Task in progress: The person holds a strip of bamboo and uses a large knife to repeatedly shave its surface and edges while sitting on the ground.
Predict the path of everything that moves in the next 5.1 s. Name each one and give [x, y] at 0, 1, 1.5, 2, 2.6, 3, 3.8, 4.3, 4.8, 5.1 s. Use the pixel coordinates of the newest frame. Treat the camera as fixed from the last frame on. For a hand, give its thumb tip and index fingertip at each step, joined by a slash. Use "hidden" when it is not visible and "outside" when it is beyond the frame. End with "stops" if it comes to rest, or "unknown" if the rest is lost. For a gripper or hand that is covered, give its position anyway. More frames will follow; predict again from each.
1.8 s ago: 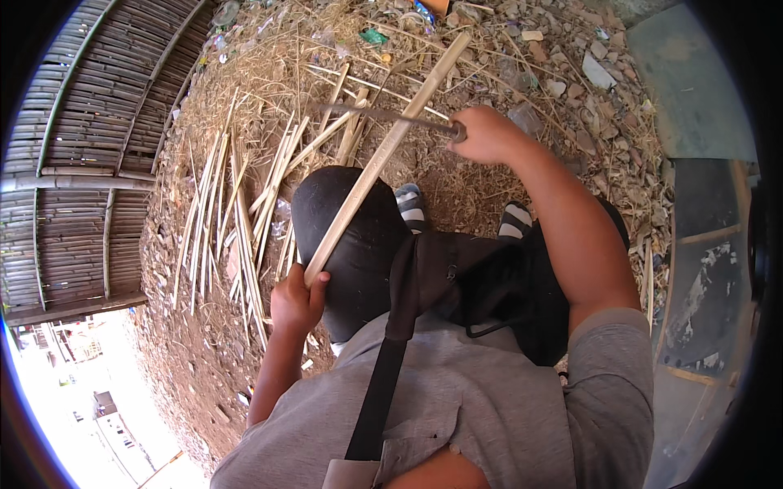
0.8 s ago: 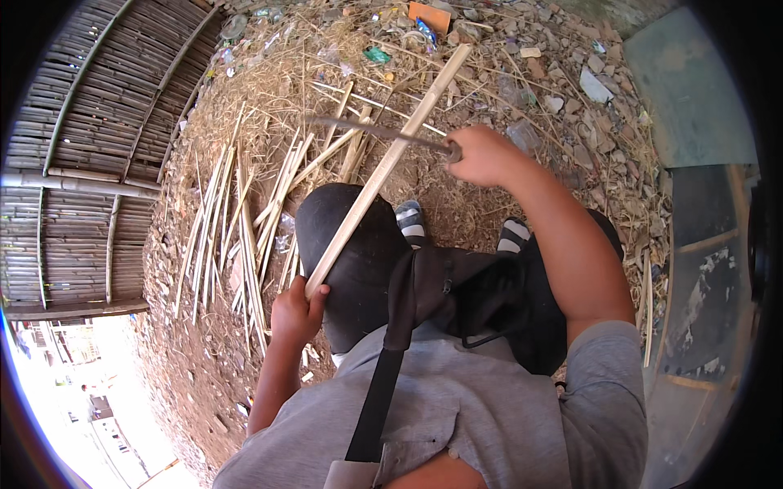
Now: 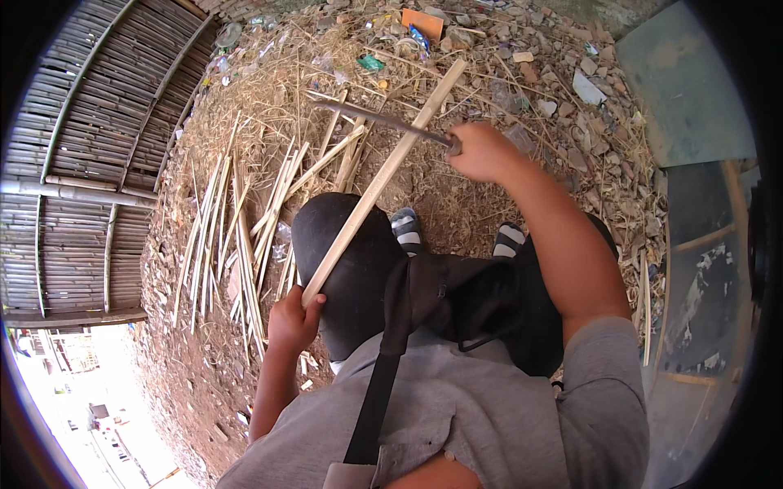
long pale bamboo strip: [382, 177] [382, 177] [377, 170] [375, 169] [382, 183] [380, 181] [395, 179] [407, 186] [397, 201] [385, 188]
large machete-style knife: [398, 125] [373, 198] [413, 131] [418, 123] [425, 127] [427, 127] [503, 62] [520, 58] [499, 69] [411, 119]
left hand: [322, 295]/[302, 305] [309, 293]/[307, 315] [307, 287]/[308, 311] [309, 292]/[307, 310] [318, 294]/[307, 307] [319, 294]/[310, 306] [322, 299]/[307, 307] stops
right hand: [455, 161]/[454, 153] [440, 192]/[437, 169] [450, 182]/[448, 159] [458, 175]/[464, 168] [465, 177]/[469, 162] [460, 180]/[460, 157] [480, 97]/[485, 108] [490, 92]/[486, 100] [475, 113]/[476, 117] [469, 155]/[482, 145]

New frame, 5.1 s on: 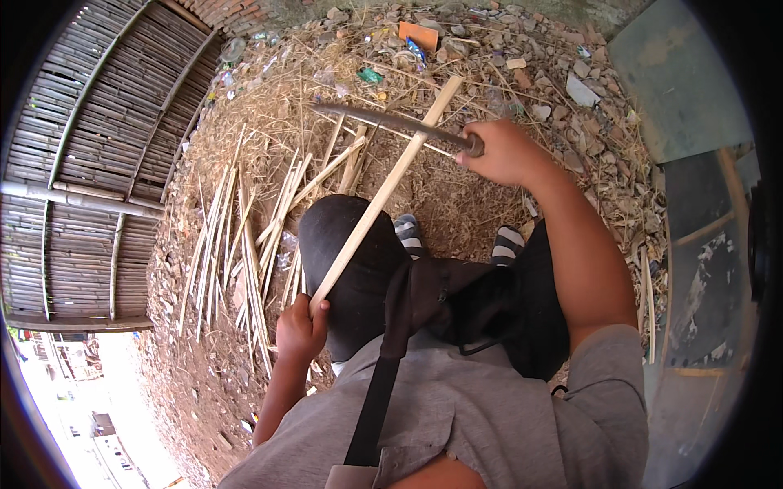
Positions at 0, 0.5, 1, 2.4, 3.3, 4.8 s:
large machete-style knife: [406, 125] [382, 173] [428, 134] [392, 153] [385, 193] [384, 171]
right hand: [461, 156]/[474, 146] [443, 184]/[446, 158] [462, 168]/[468, 153] [445, 177]/[456, 158] [447, 201]/[451, 181] [446, 184]/[447, 166]

